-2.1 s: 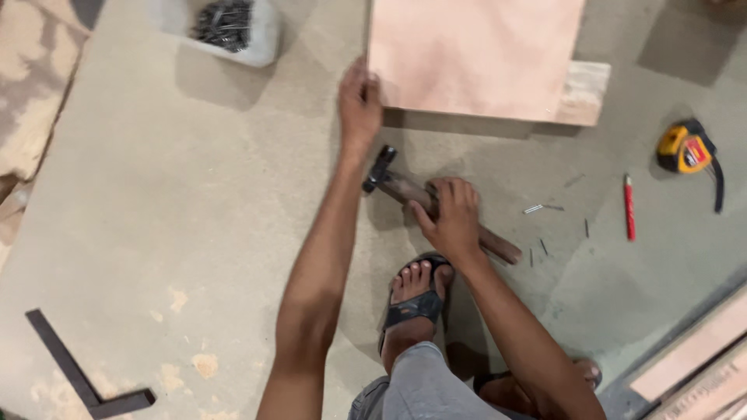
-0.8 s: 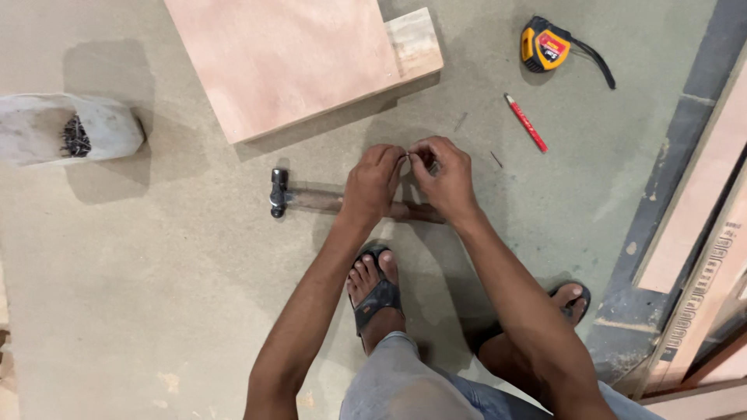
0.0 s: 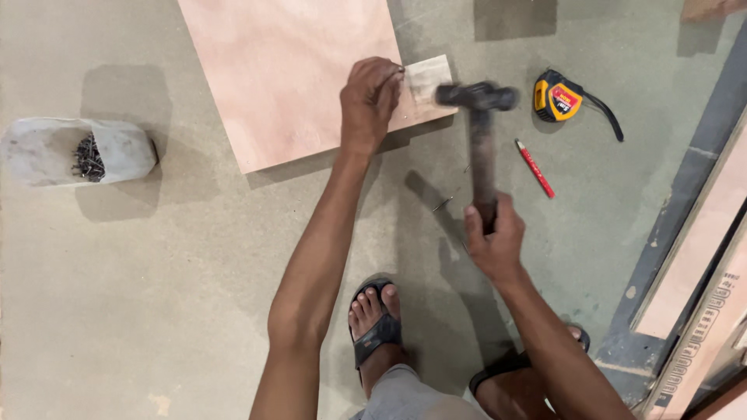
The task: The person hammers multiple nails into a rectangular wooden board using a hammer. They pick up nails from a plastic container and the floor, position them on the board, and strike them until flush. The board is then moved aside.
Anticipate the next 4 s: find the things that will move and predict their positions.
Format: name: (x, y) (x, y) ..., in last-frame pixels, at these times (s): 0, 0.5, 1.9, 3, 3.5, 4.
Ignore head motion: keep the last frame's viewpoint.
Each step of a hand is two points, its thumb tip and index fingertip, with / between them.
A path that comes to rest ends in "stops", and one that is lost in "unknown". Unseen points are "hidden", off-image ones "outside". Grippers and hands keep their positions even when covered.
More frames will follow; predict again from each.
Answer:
ball-peen hammer with wooden handle: (483, 163) (471, 132) (683, 161) (620, 182) (425, 128) (441, 119)
left hand: (392, 78)/(396, 67) (394, 73)/(395, 64) (371, 153)/(369, 112) (363, 152)/(371, 113) stops
right hand: (468, 205)/(479, 197) (470, 169)/(480, 157) (514, 175)/(515, 164) (494, 178)/(503, 163) (434, 172)/(448, 167) (445, 160)/(460, 157)

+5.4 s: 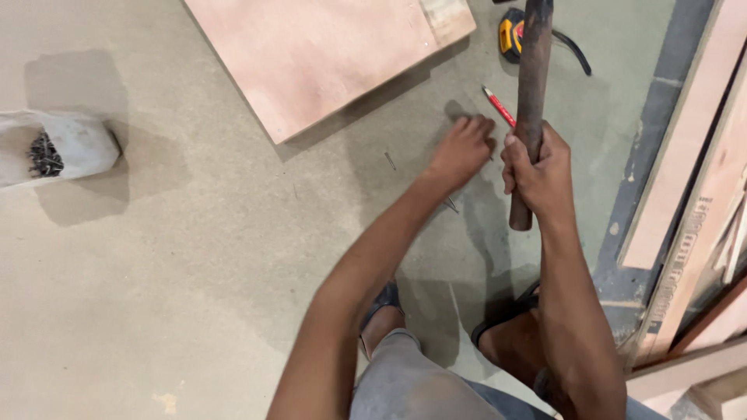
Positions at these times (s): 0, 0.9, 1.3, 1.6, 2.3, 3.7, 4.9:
ball-peen hammer with wooden handle: (533, 82) (355, 106) (359, 107) (347, 101) (335, 104) (359, 74) (375, 32)
steel nail: hidden (216, 107) (219, 95) (219, 90) (217, 94) (224, 118) (224, 118)
left hand: (489, 153)/(490, 145) (257, 96)/(251, 92) (255, 94)/(251, 88) (256, 99)/(249, 89) (257, 102)/(246, 91) (302, 171)/(288, 129) (296, 172)/(281, 128)
right hand: (509, 135)/(513, 140) (358, 156)/(365, 160) (359, 153)/(368, 157) (354, 143)/(364, 143) (342, 156)/(347, 133) (358, 161)/(364, 149) (362, 138)/(367, 135)

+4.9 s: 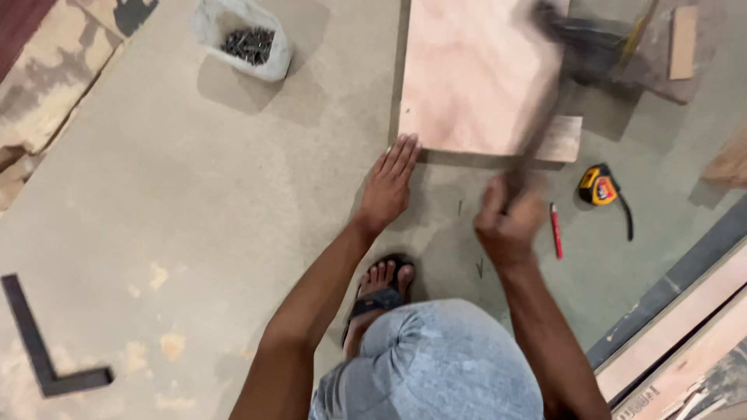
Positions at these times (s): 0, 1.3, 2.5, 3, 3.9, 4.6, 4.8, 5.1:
ball-peen hammer with wooden handle: (543, 123) (466, 112) (524, 118) (487, 118) stops
translucent plastic container of nails: (244, 39) (244, 39) (244, 39) (244, 39) (244, 39) (278, 85) (323, 119) (328, 143)
left hand: (400, 180)/(418, 143) (401, 177)/(414, 140) (396, 184)/(390, 161) (443, 176)/(445, 132) (386, 145)/(387, 144) (254, 117)/(238, 99) (297, 162)/(279, 136) (301, 160)/(290, 141)
right hand: (488, 183)/(493, 183) (453, 174)/(461, 170) (530, 114)/(535, 119) (587, 184)/(579, 180) (538, 217)/(540, 206) (322, 137)/(315, 116) (312, 155)/(325, 116) (325, 144)/(316, 117)

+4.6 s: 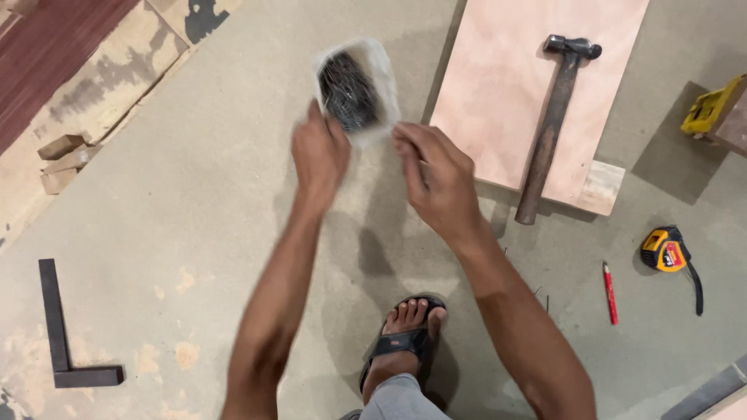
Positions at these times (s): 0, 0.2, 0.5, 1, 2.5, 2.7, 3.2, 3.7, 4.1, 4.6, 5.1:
ball-peen hammer with wooden handle: (552, 120) (552, 120) (552, 120) (552, 120) (552, 120) (552, 120) (552, 120) (562, 125) (592, 170) (610, 213) (595, 226)
translucent plastic container of nails: (354, 90) (396, 129) (396, 153) (381, 180) (389, 172) stops
handful of steel nails: hidden hidden (389, 149) (456, 194) (533, 234) stops
steel nail: hidden hidden hidden hidden hidden hidden hidden (520, 185) (527, 157) (559, 160) (560, 157)
left hand: (327, 121)/(312, 101) (365, 169)/(350, 141) (369, 168)/(358, 146) (352, 190)/(361, 191) (502, 235)/(507, 232) (501, 236)/(506, 232) (502, 233)/(510, 226) (516, 192)/(515, 186) (507, 162)/(509, 156) (537, 166)/(540, 159) (538, 165)/(540, 160)
right hand: (400, 150)/(397, 128) (379, 163)/(397, 125) (394, 153)/(388, 125) (460, 191)/(458, 177) (592, 257)/(583, 253) (591, 264)/(584, 259) (595, 286)/(590, 281) (547, 157)/(589, 134) (580, 218)/(582, 210) (597, 236)/(597, 238) (589, 251)/(590, 253)

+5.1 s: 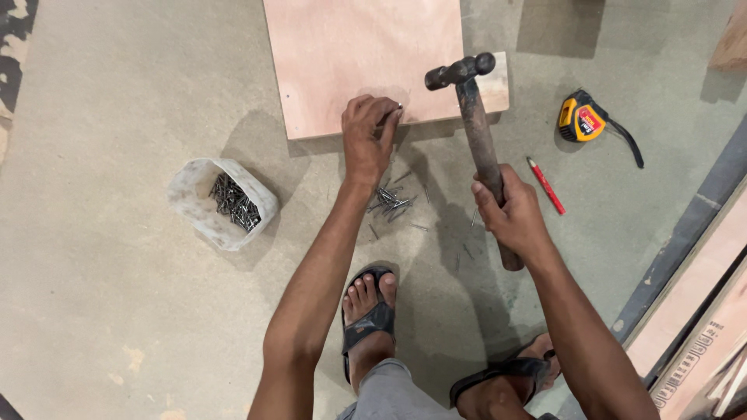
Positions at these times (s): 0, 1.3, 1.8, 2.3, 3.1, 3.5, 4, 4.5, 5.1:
ball-peen hammer with wooden handle: (482, 149) (460, 145) (466, 155) (631, 200) (469, 154) (448, 171) (443, 155) (442, 145) (457, 128)
steel nail: (399, 106) (397, 116) (404, 123) stops
left hand: (398, 113)/(397, 107) (395, 118)/(391, 108) (372, 160)/(379, 130) (376, 164)/(380, 148) (373, 163)/(376, 149) (376, 161)/(376, 151) (378, 162)/(379, 150) (380, 165)/(382, 144) (381, 161)/(391, 145)
right hand: (473, 186)/(478, 185) (468, 192)/(480, 185) (467, 202)/(481, 193) (517, 203)/(504, 206) (460, 197)/(472, 200) (448, 202)/(460, 189) (446, 193)/(458, 186) (450, 184)/(463, 178) (454, 153)/(460, 154)

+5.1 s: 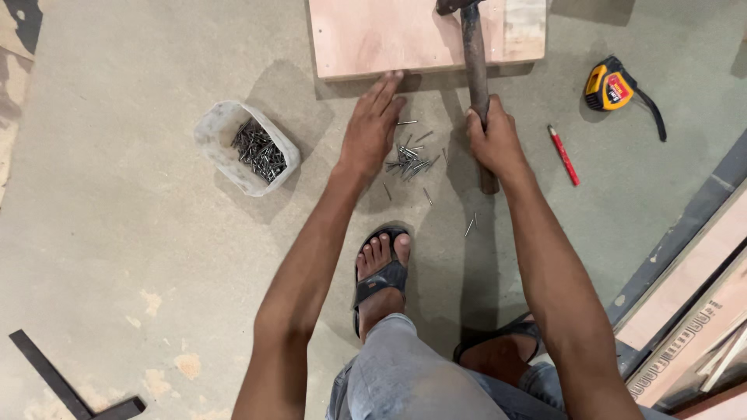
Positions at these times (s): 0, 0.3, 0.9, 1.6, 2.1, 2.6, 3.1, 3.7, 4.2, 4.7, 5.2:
ball-peen hammer with wooden handle: (477, 82) (481, 79) (483, 86) (478, 79) (481, 74) (473, 70) (430, 96) (476, 68) (512, 62) (599, 193) (430, 104)
steel nail: hidden hidden hidden hidden (377, 47) (378, 50) (375, 67) stops
left hand: (396, 117)/(406, 100) (433, 151)/(437, 143) (416, 133)/(421, 122) (425, 193)/(429, 186) (377, 52)/(374, 46) (376, 56)/(373, 49) (375, 66)/(371, 57) (367, 72)/(364, 62) (353, 112)/(356, 97) (354, 120)/(356, 100) (354, 125)/(359, 103)
right hand: (471, 113)/(477, 114) (473, 111)/(480, 113) (474, 116)/(480, 116) (472, 110)/(480, 110) (473, 108)/(480, 109) (469, 102)/(476, 97) (441, 140)/(453, 130) (472, 145)/(485, 136) (472, 140)/(480, 137) (449, 152)/(463, 139) (439, 159)/(449, 151)

